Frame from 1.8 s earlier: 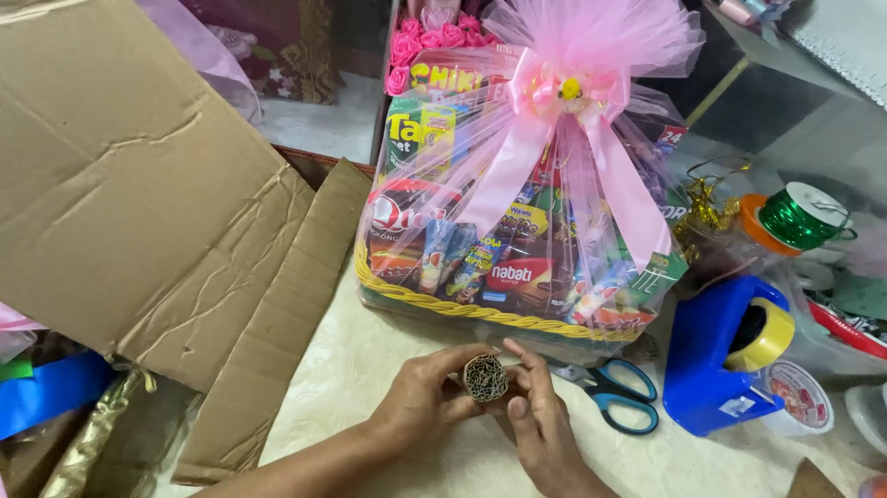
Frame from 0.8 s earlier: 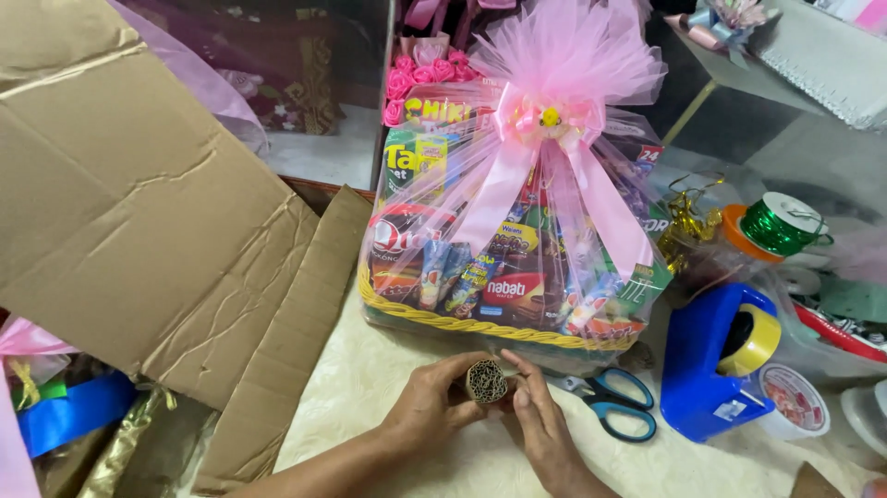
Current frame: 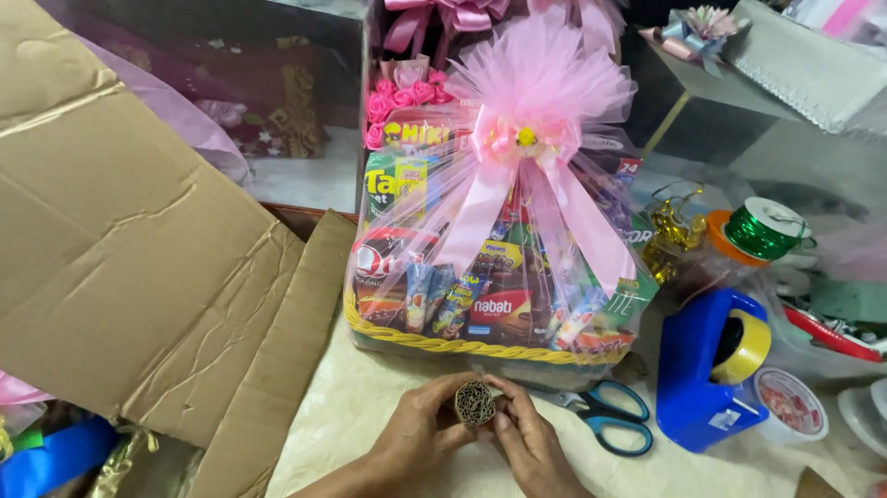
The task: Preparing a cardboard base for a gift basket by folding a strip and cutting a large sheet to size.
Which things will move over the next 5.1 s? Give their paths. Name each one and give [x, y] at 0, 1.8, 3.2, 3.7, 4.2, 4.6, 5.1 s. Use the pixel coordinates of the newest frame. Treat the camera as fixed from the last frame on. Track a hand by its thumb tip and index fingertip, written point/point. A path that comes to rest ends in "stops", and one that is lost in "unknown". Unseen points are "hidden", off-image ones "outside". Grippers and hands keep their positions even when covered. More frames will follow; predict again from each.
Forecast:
rolled corrugated cardboard cylinder: [474, 404] [464, 400] [482, 429] [492, 446] [493, 442] [495, 462] [494, 468]
left hand: [486, 430]/[484, 379] [480, 430]/[479, 381] [499, 455]/[493, 415] [491, 458]/[496, 431] [489, 456]/[497, 423] [493, 483]/[499, 439] outside/[506, 424]
right hand: [497, 410]/[484, 376] outside [502, 445]/[489, 416] [517, 439]/[497, 443] [506, 454]/[494, 429] [510, 470]/[498, 454] [713, 440]/[693, 437]

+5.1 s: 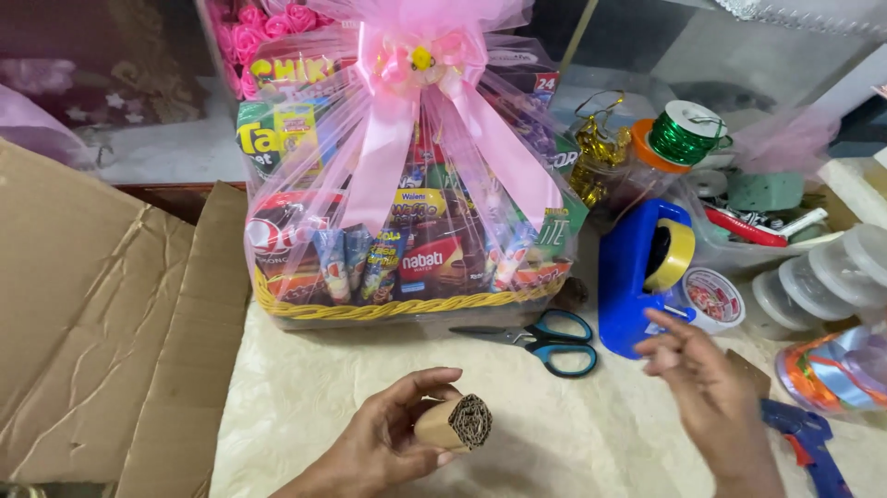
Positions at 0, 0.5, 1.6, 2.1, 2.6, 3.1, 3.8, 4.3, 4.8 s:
rolled corrugated cardboard cylinder: [453, 423] [442, 421] [438, 410] [439, 413] [440, 414] [441, 412] [467, 462] [444, 428] [452, 430]
piece of clear tape: hidden hidden hidden hidden [666, 319] [663, 326] [516, 367] [469, 366] [456, 366]
left hand: [454, 454]/[460, 377] [450, 451]/[463, 396] [443, 436]/[451, 387] [447, 441]/[453, 389] [447, 442]/[453, 391] [447, 440]/[454, 390] outside/[497, 427] [448, 455]/[467, 381] [444, 457]/[470, 384]
right hand: [657, 352]/[638, 352] [702, 288]/[682, 298] [679, 330]/[680, 346] [683, 326]/[680, 345] [662, 325]/[653, 344] [659, 336]/[658, 360] [532, 380]/[535, 417] [471, 358]/[494, 391] [471, 360]/[487, 385]

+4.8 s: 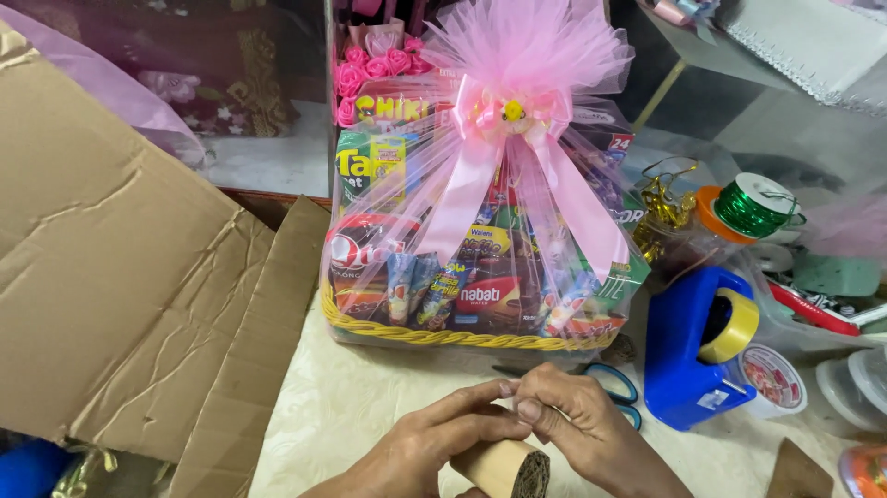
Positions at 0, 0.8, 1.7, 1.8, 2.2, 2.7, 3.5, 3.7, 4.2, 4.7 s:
rolled corrugated cardboard cylinder: [503, 469] [481, 487] [459, 382] [458, 384] [462, 395] [456, 392] [457, 391] [455, 391] [464, 417] [445, 399]
piece of clear tape: [507, 405] [535, 377] [503, 392] [503, 393] [495, 400] [483, 396] hidden hidden hidden [476, 382]
left hand: [495, 495]/[523, 426] outside/[515, 458] [469, 410]/[473, 356] [470, 411]/[474, 356] [470, 426]/[477, 365] [469, 422]/[458, 359] [463, 386]/[468, 362] [457, 378]/[467, 359] [446, 390]/[489, 406] [422, 374]/[472, 378]
right hand: [520, 402]/[531, 429] [551, 370]/[565, 403] [508, 427]/[535, 444] [504, 421]/[535, 441] [492, 412]/[525, 436] [484, 400]/[516, 420] [474, 399]/[513, 419] [477, 394]/[512, 411] [495, 433]/[498, 408] [489, 380]/[472, 371]

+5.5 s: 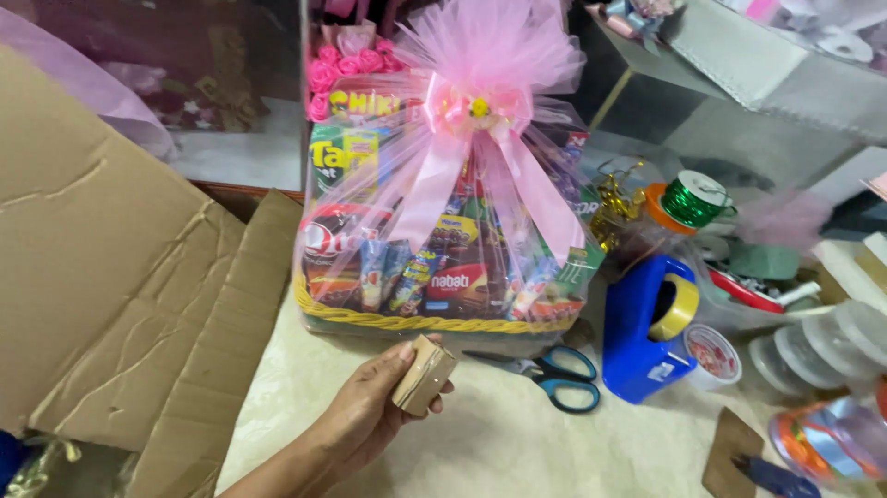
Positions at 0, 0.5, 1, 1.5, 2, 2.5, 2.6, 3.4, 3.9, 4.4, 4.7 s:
rolled corrugated cardboard cylinder: [423, 376] [427, 380] [421, 385] [424, 391] [429, 392] [430, 395] [431, 394] [443, 382] stops
piece of clear tape: hidden hidden hidden hidden [676, 368] [670, 375] [671, 374] [552, 407] [452, 410] stops
left hand: [412, 345]/[442, 342] [411, 357]/[441, 347] [407, 362]/[433, 351] [410, 369]/[434, 358] [416, 370]/[439, 357] [419, 371]/[441, 357] [419, 371]/[442, 358] [424, 381]/[448, 354] [438, 381]/[449, 349] [435, 379]/[449, 346] [450, 396]/[447, 345]

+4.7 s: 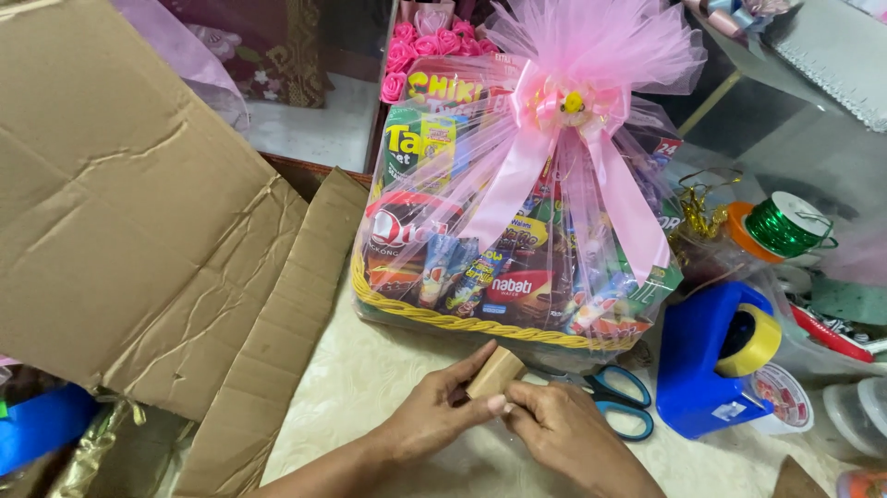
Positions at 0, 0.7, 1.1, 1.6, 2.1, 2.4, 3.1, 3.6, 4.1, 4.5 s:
rolled corrugated cardboard cylinder: [493, 376] [487, 367] [495, 375] [484, 362] [474, 348] [478, 355] [489, 366] [468, 381] [463, 399] [459, 392]
piece of clear tape: [500, 412] [491, 395] [501, 400] [487, 391] [486, 369] [482, 373] hidden hidden hidden hidden
left hand: [498, 398]/[495, 343] [487, 380]/[486, 324] [480, 370]/[494, 332] [473, 365]/[484, 320] [462, 347]/[472, 308] [468, 356]/[475, 312] [466, 359]/[500, 343] [440, 329]/[486, 367] [452, 335]/[482, 349] [446, 336]/[482, 338]
right hand: [497, 405]/[518, 426] [494, 396]/[524, 420] [500, 398]/[516, 420] [490, 397]/[501, 403] [502, 383]/[508, 396] [506, 386]/[491, 403] [486, 387]/[502, 394] [446, 410]/[499, 382] [457, 447]/[481, 369] [456, 412]/[465, 356]

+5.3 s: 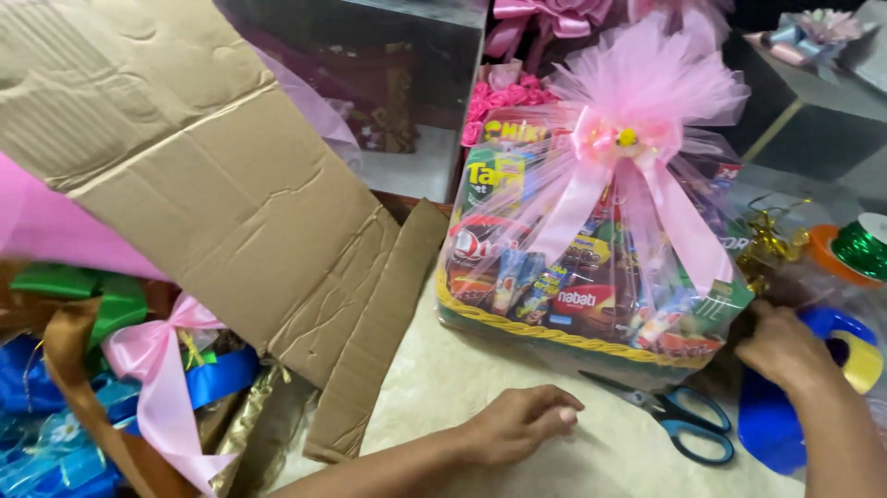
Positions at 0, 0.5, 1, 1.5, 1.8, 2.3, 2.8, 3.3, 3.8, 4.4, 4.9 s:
long printed cardboard strip: [377, 332] [377, 332] [370, 269] [552, 407] [545, 396] [533, 408] [534, 401] [538, 403] [547, 398] [531, 393] [534, 391]
left hand: [571, 413]/[581, 411] [434, 364]/[408, 338] [334, 379]/[325, 323] [526, 488]/[533, 460] outside/[514, 465] outside outside outside outside outside outside
right hand: [730, 342]/[737, 324] [769, 342]/[773, 293] [653, 432]/[629, 379] [586, 367]/[579, 336] [574, 342]/[568, 315] [563, 361]/[567, 346] outside outside outside outside outside

